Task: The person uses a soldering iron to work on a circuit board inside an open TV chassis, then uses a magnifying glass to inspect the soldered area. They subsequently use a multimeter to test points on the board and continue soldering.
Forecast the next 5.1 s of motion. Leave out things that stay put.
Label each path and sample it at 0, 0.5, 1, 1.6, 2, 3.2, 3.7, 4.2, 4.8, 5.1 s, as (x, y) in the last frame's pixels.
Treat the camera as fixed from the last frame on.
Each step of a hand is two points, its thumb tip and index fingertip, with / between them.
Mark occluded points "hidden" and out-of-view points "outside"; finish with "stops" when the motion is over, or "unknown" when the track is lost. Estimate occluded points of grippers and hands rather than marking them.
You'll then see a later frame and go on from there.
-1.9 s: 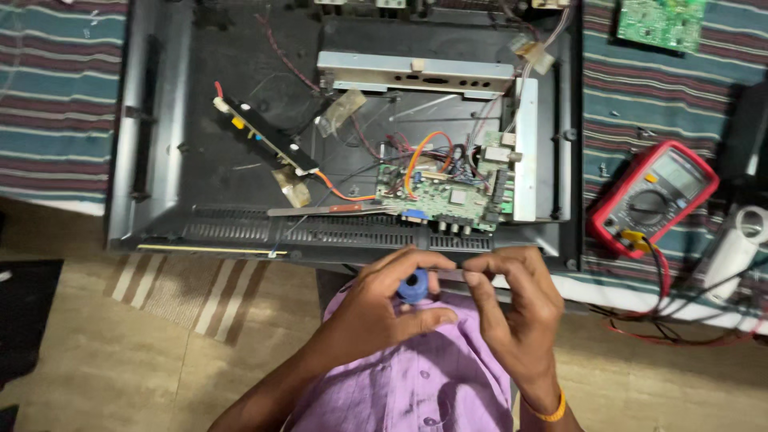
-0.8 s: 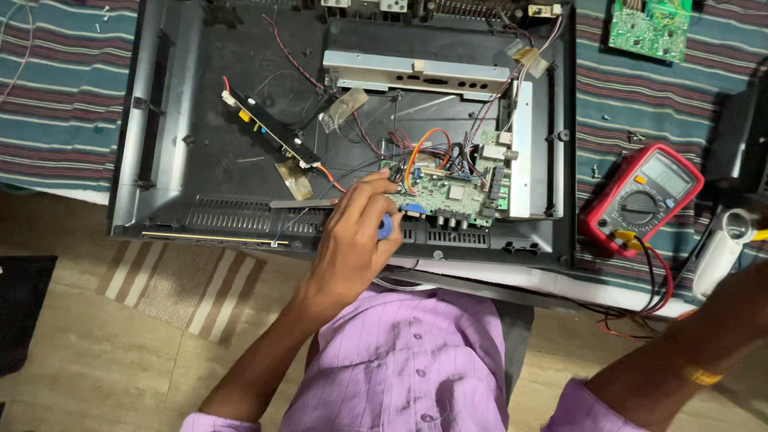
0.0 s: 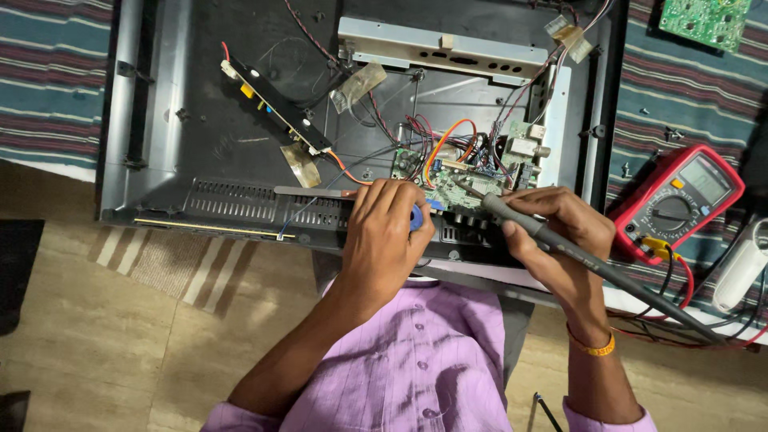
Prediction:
blue solder wire spool: (415, 217) (415, 219) (414, 219) (419, 216) (413, 219) (417, 216) (416, 216) (414, 214) (396, 211) (483, 250)
grey soldering iron: (582, 258) (570, 257) (558, 260) (557, 261) (557, 267) (562, 264) (557, 263) (556, 260) (612, 255) (577, 290)
left hand: (426, 212)/(419, 204) (422, 210)/(418, 203) (423, 209)/(418, 203) (426, 210)/(420, 203) (424, 216)/(419, 206) (425, 207)/(419, 203) (425, 208)/(417, 203) (425, 208)/(418, 201) (425, 200)/(411, 198) (489, 221)/(500, 200)
right hand: (507, 221)/(518, 207) (502, 220)/(517, 209) (491, 225)/(506, 210) (490, 225)/(505, 215) (491, 227)/(506, 220) (493, 224)/(510, 215) (488, 225)/(504, 213) (487, 222)/(503, 210) (570, 212)/(585, 208) (519, 263)/(563, 246)

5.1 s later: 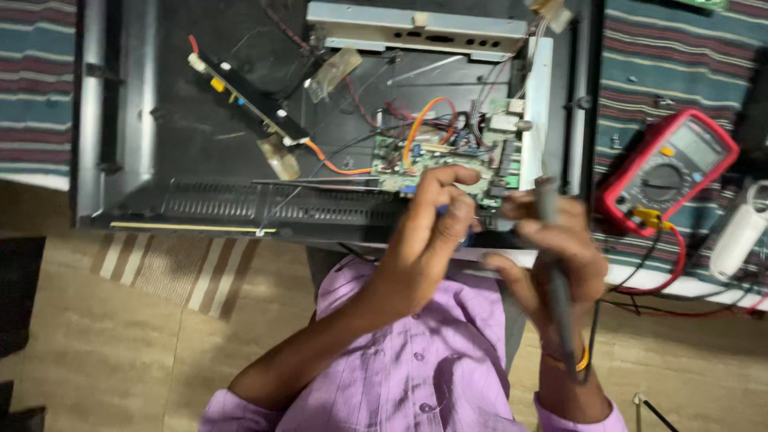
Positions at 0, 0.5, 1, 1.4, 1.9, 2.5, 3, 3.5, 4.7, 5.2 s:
blue solder wire spool: (456, 230) (665, 125) (634, 89) stops
grey soldering iron: (556, 264) (724, 180) (700, 147) (617, 222) (538, 245) (548, 256) (544, 257) stops
metal tweezers: (319, 185) (319, 185) (344, 187) (333, 197) (346, 181) (350, 179) (352, 176) (351, 176) (345, 170) (344, 169)
left hand: (459, 200)/(473, 179) (490, 257)/(483, 221) (351, 198)/(348, 179) (369, 204)/(365, 192) (377, 191)/(376, 174) (372, 193)/(382, 175) (375, 190)/(380, 183) (374, 190)/(382, 182) (380, 182)/(372, 184) (381, 179)/(372, 181)
right hand: (497, 242)/(538, 219) (648, 158)/(691, 135) (667, 117)/(686, 92) (580, 200)/(597, 190) (500, 223)/(513, 204) (516, 218)/(537, 207) (509, 217)/(528, 209) (504, 220)/(522, 211) (472, 216)/(483, 203) (470, 213)/(482, 203)

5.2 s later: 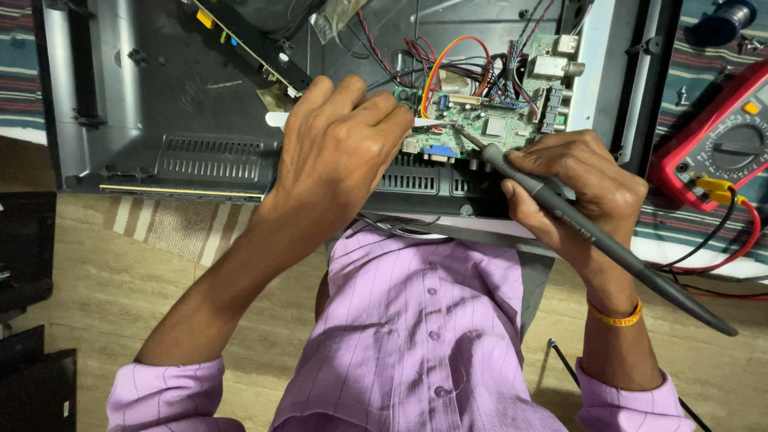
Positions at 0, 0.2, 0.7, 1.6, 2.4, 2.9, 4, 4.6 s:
metal tweezers: (360, 121) (361, 122) (360, 121) (368, 118) (368, 117) (358, 122) (371, 139) (360, 127)
left hand: (404, 132)/(394, 135) (402, 134)/(392, 137) (404, 135)/(398, 130) (399, 126)/(391, 118) (400, 125)/(392, 113) (375, 134)/(388, 103) (394, 155)/(403, 122) (390, 139)/(392, 130)
right hand: (505, 176)/(520, 165) (505, 180)/(522, 167) (505, 178)/(523, 169) (505, 177)/(522, 164) (509, 176)/(525, 162) (519, 175)/(540, 164) stops

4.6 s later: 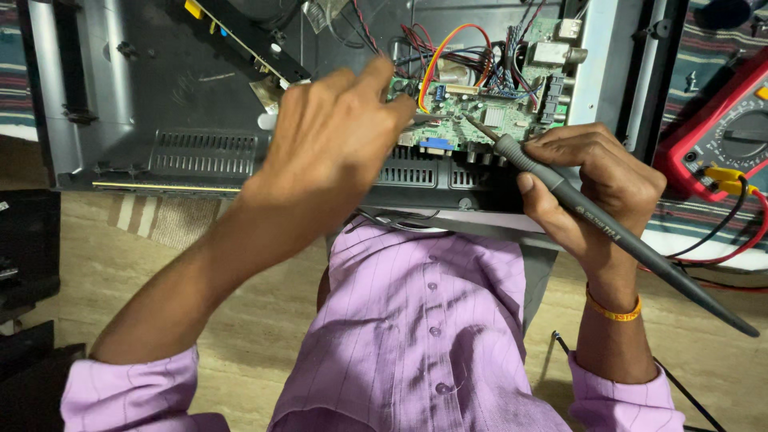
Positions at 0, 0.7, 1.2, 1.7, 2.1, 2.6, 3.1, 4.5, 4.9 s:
grey soldering iron: (600, 220) (601, 220) (600, 220) (598, 221) (590, 222) (581, 221) (576, 219) (576, 218) (585, 217)
left hand: (385, 132)/(387, 122) (385, 126)/(383, 110) (385, 120)/(380, 109) (390, 127)/(392, 110) (388, 128)/(389, 118) (385, 128)/(384, 116) (383, 130)/(384, 119) (398, 125)/(384, 119) (398, 118)/(384, 110)
right hand: (521, 167)/(540, 151) (522, 165)/(540, 153) (520, 167)/(540, 155) (518, 169)/(536, 157) (509, 172)/(524, 156) (504, 169)/(518, 152) (501, 168)/(517, 153) (499, 165)/(519, 154) (505, 164)/(524, 150)

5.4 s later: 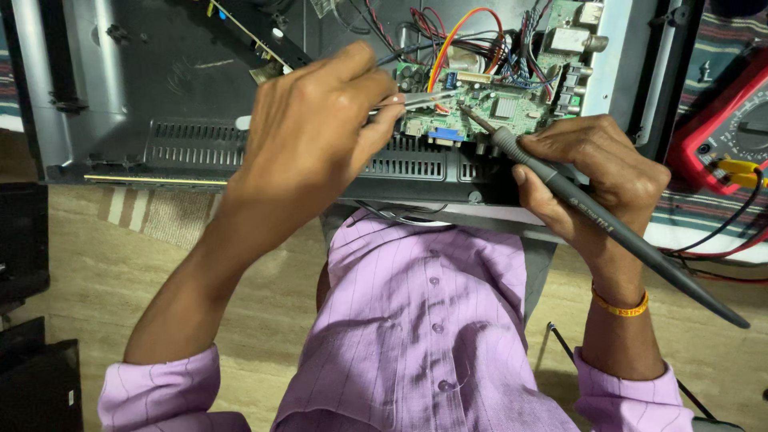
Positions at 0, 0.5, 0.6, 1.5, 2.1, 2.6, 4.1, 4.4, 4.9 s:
grey soldering iron: (595, 212) (607, 213) (617, 207) (593, 206) (712, 188) hidden (598, 295) (630, 242) (581, 217)
metal tweezers: (358, 108) (356, 127) (356, 128) (361, 134) (361, 129) (494, 120) outside stops
white magnifying glass: hidden hidden hidden hidden hidden outside (585, 200) (355, 171) (418, 136)
left hand: (401, 110)/(387, 98) (387, 122)/(374, 110) (390, 123)/(377, 111) (380, 141)/(370, 123) (380, 137)/(370, 122) (523, 153)/(514, 139) (562, 209)/(570, 159) (368, 173)/(372, 136) (420, 156)/(402, 107)
right hand: (514, 159)/(535, 145) (524, 160)/(542, 147) (532, 157)/(551, 144) (516, 159)/(535, 145) (668, 189)/(672, 183) outside (557, 244)/(616, 246) (608, 205)/(636, 204) (555, 174)/(568, 162)

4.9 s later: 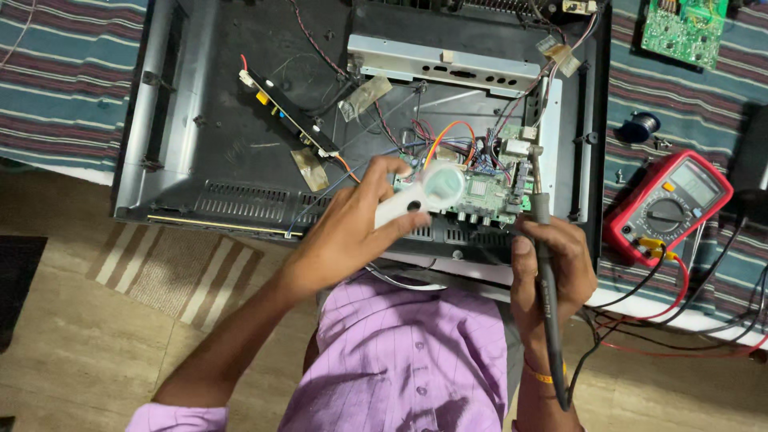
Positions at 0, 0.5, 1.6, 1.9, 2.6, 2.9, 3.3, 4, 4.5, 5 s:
grey soldering iron: (547, 274) (573, 268) (560, 275) (557, 275) stops
left hand: (418, 217)/(405, 182) (420, 225)/(420, 180) stops
right hand: (523, 238)/(533, 229) (525, 228)/(537, 219) (500, 236)/(513, 232) (496, 233)/(510, 231) (490, 230)/(504, 220) (491, 230)/(506, 226) (490, 231)/(506, 224) (489, 231)/(506, 228) (488, 231)/(504, 227) (493, 230)/(510, 229)

